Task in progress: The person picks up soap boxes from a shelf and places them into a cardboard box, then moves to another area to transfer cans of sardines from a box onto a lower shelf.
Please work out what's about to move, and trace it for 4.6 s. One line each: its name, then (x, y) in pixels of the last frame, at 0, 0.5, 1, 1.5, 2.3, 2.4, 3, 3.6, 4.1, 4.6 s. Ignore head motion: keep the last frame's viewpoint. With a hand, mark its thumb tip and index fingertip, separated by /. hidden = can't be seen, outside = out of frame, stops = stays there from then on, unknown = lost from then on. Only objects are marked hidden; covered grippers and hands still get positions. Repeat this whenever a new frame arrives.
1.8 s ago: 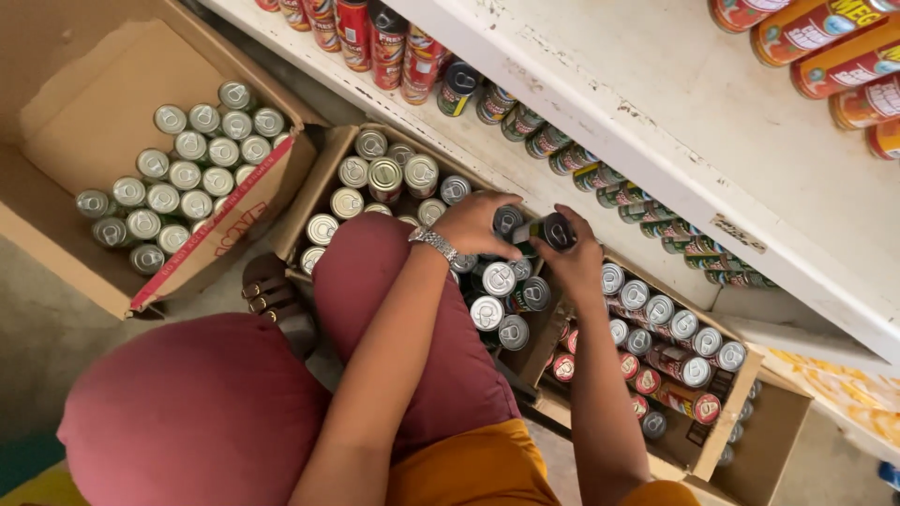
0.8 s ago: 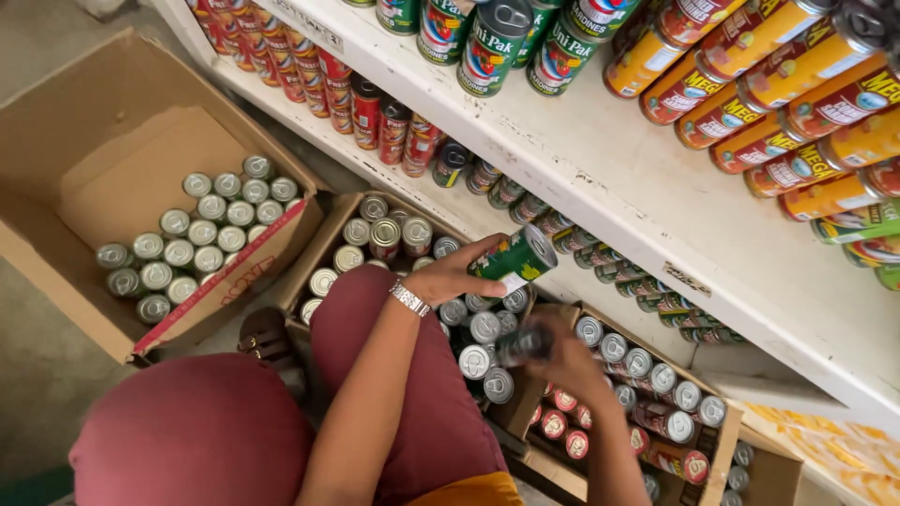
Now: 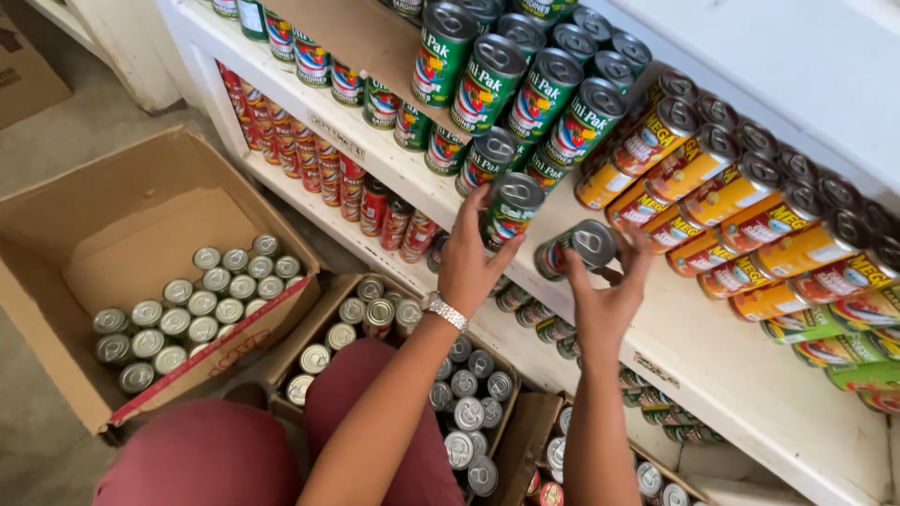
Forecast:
green Uni-Pak sardine can: (574, 250) (564, 237) (556, 222) (570, 219) stops
green Uni-Pak sardine can: hidden hidden hidden hidden (496, 390) (495, 384) (492, 341) (464, 264) (489, 148) (501, 133)
green Uni-Pak sardine can: hidden hidden hidden hidden hidden hidden (471, 434) (553, 341) (554, 187) (540, 157)
left hand: (522, 234)/(483, 184) (519, 236)/(497, 191) (516, 226)/(493, 193) (498, 271)/(485, 239) (477, 420)/(493, 372) (485, 406)/(489, 369) (480, 352)/(494, 342) (468, 292)/(464, 253) (498, 176)/(459, 124) (495, 168)/(469, 133)
right hand: (570, 254)/(631, 225) (544, 261)/(577, 237) (537, 247)/(576, 215) (542, 289)/(590, 259) (516, 394)/(511, 386) (512, 399)/(512, 385) (483, 444)/(491, 417) (557, 356)/(553, 315) (530, 205)/(574, 175) (522, 181)/(570, 152)

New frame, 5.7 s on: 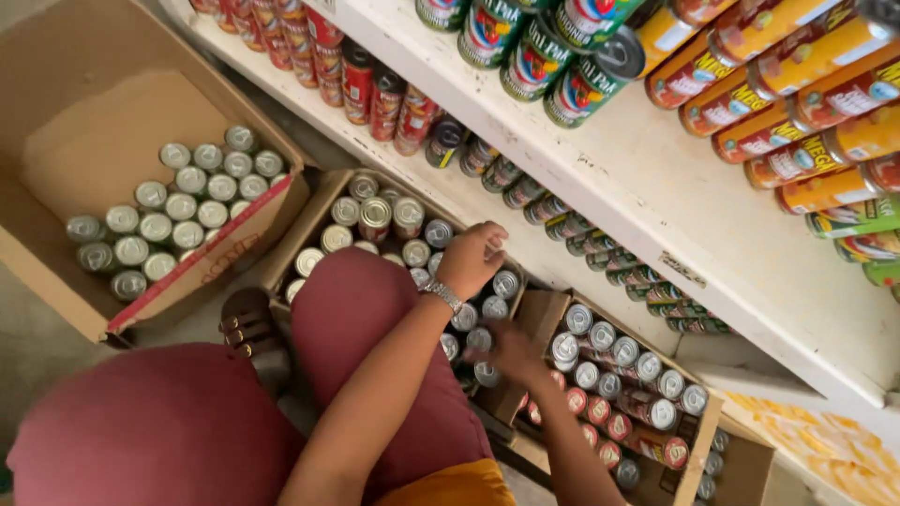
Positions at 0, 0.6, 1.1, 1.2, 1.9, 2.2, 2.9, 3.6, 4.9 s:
green Uni-Pak sardine can: hidden (512, 279) (507, 223) (501, 219) (491, 207) (509, 197) (544, 214) (756, 89) outside
green Uni-Pak sardine can: hidden hidden (503, 302) (501, 308) (662, 145) (649, 120) (622, 34) (643, 20) hidden
left hand: (503, 252)/(502, 236) (494, 311)/(499, 273) (515, 245)/(498, 237) (512, 237)/(496, 233) (475, 212)/(481, 187) (486, 211)/(487, 177) (527, 234)/(513, 186) (567, 230)/(573, 177) (516, 253)/(515, 241)
right hand: (471, 353)/(488, 318) (531, 269)/(538, 254) (490, 313)/(513, 291) (488, 320)/(511, 296) (647, 150)/(729, 114) (622, 135)/(698, 95) (604, 77)/(647, 33) (668, 107)/(703, 92) (649, 5)/outside

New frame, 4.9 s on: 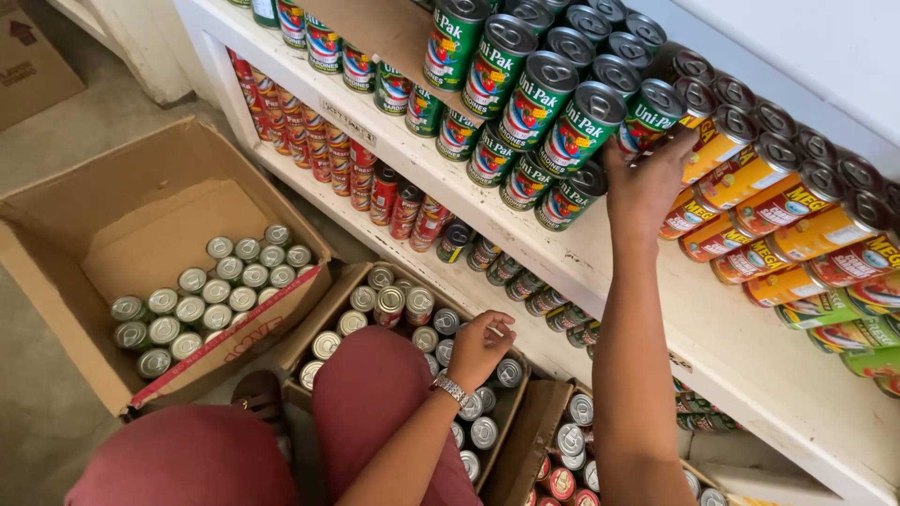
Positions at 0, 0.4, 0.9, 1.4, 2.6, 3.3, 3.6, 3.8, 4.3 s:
green Uni-Pak sardine can: (645, 119) (651, 118) hidden hidden (634, 153) stops
green Uni-Pak sardine can: hidden hidden hidden (487, 423) (503, 331) (470, 307) (470, 304) (472, 306) (476, 309)
green Uni-Pak sardine can: hidden hidden hidden hidden (486, 402) (526, 378) (576, 339) (612, 268) (605, 229)
left hand: (513, 336)/(512, 325) (508, 333)/(507, 320) (505, 333)/(505, 317) (512, 356)/(511, 339) (505, 326)/(504, 331) (463, 304)/(475, 306) (459, 308)/(476, 308) (463, 313)/(475, 306) (467, 315)/(478, 302)
right hand: (610, 141)/(667, 131) (610, 151)/(676, 129) (509, 397)/(503, 379) (491, 431)/(504, 409) (477, 417)/(493, 384) (559, 371)/(525, 353) (568, 364)/(592, 328) (584, 281)/(642, 253) (575, 241)/(640, 211)

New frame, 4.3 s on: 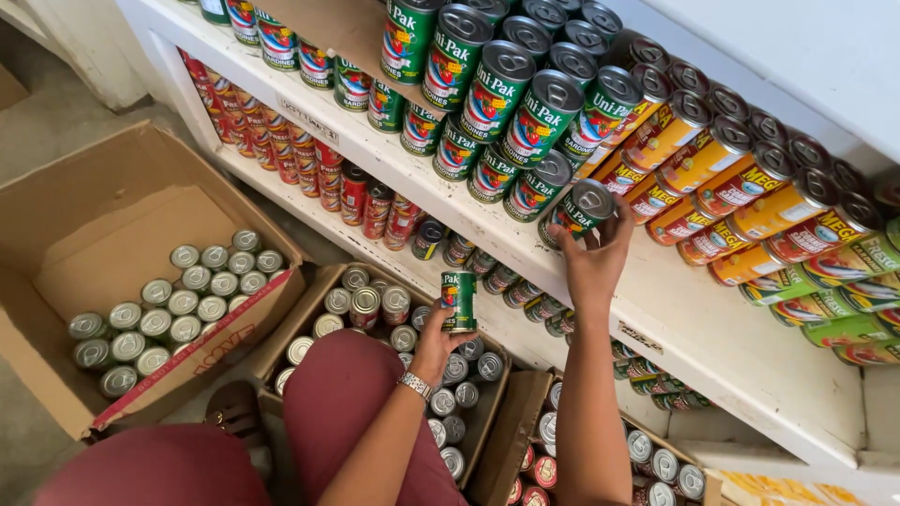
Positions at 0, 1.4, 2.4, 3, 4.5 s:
green Uni-Pak sardine can: (458, 302) (619, 159) (605, 148) stops
left hand: (448, 308)/(459, 294) (500, 341)/(489, 305) (476, 329)/(475, 308) (482, 338)/(485, 318) (464, 314)/(458, 309)
right hand: (550, 228)/(612, 194) (585, 181)/(636, 150) (516, 339)/(514, 325) (447, 431)/(448, 413) (476, 435)/(482, 390)

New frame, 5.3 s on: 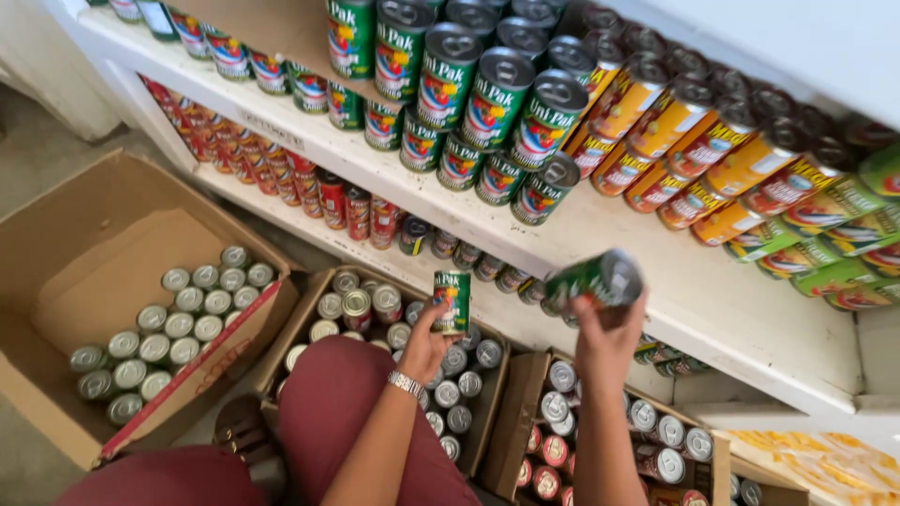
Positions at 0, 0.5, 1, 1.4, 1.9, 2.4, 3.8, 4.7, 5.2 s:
green Uni-Pak sardine can: (450, 302) (454, 304) (457, 309) (477, 311) (549, 286) (621, 256) (618, 133) (604, 157) (604, 157)
green Uni-Pak sardine can: (592, 282) (592, 212) (589, 207) (579, 161) (596, 165) (596, 165) hidden hidden hidden
left hand: (441, 306)/(449, 297) (445, 309)/(453, 297) (448, 316)/(457, 298) (470, 327)/(463, 286) (551, 310)/(521, 251) (585, 292)/(573, 242) (497, 341)/(493, 317) (487, 345)/(484, 326) (481, 360)/(482, 339)
right hand: (573, 301)/(612, 264) (573, 225)/(621, 195) (569, 230)/(611, 194) (581, 195)/(595, 171) (576, 286)/(576, 250) (593, 264)/(616, 237) (583, 159)/(637, 124) (472, 395)/(473, 373) (464, 381)/(465, 365)

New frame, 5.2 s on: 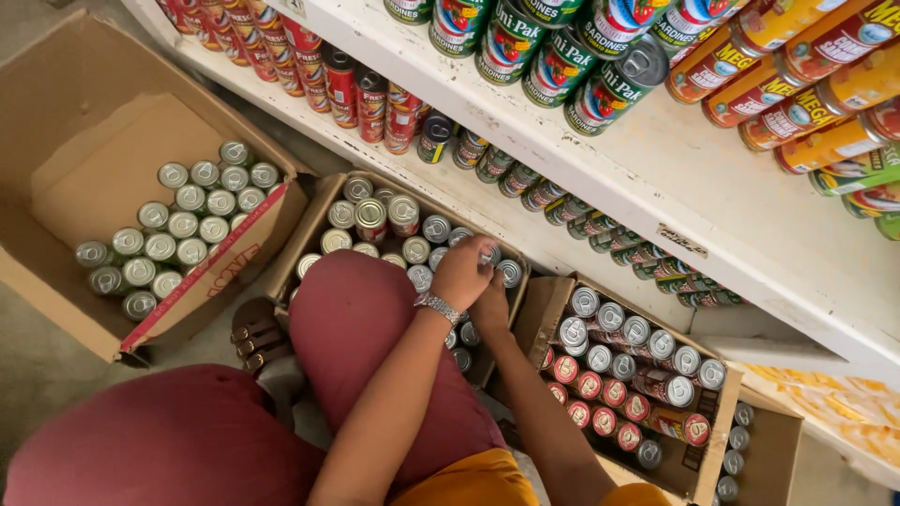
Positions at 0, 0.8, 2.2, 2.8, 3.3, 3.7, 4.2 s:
green Uni-Pak sardine can: hidden (494, 267) (467, 223) (473, 224) (482, 218) (513, 228) (600, 190)
green Uni-Pak sardine can: hidden hidden (591, 230) (637, 128) (639, 120) stops
left hand: (490, 267)/(493, 245) (487, 290)/(484, 252) (462, 235)/(463, 208) (474, 239)/(467, 208) (496, 247)/(466, 198) (508, 253)/(489, 204) (564, 231)/(566, 175)
right hand: (470, 288)/(471, 271) (507, 264)/(510, 254) (547, 251)/(591, 212) (587, 140)/(658, 124) (537, 225)/(586, 198) (494, 257)/(512, 223) (569, 214)/(590, 191)

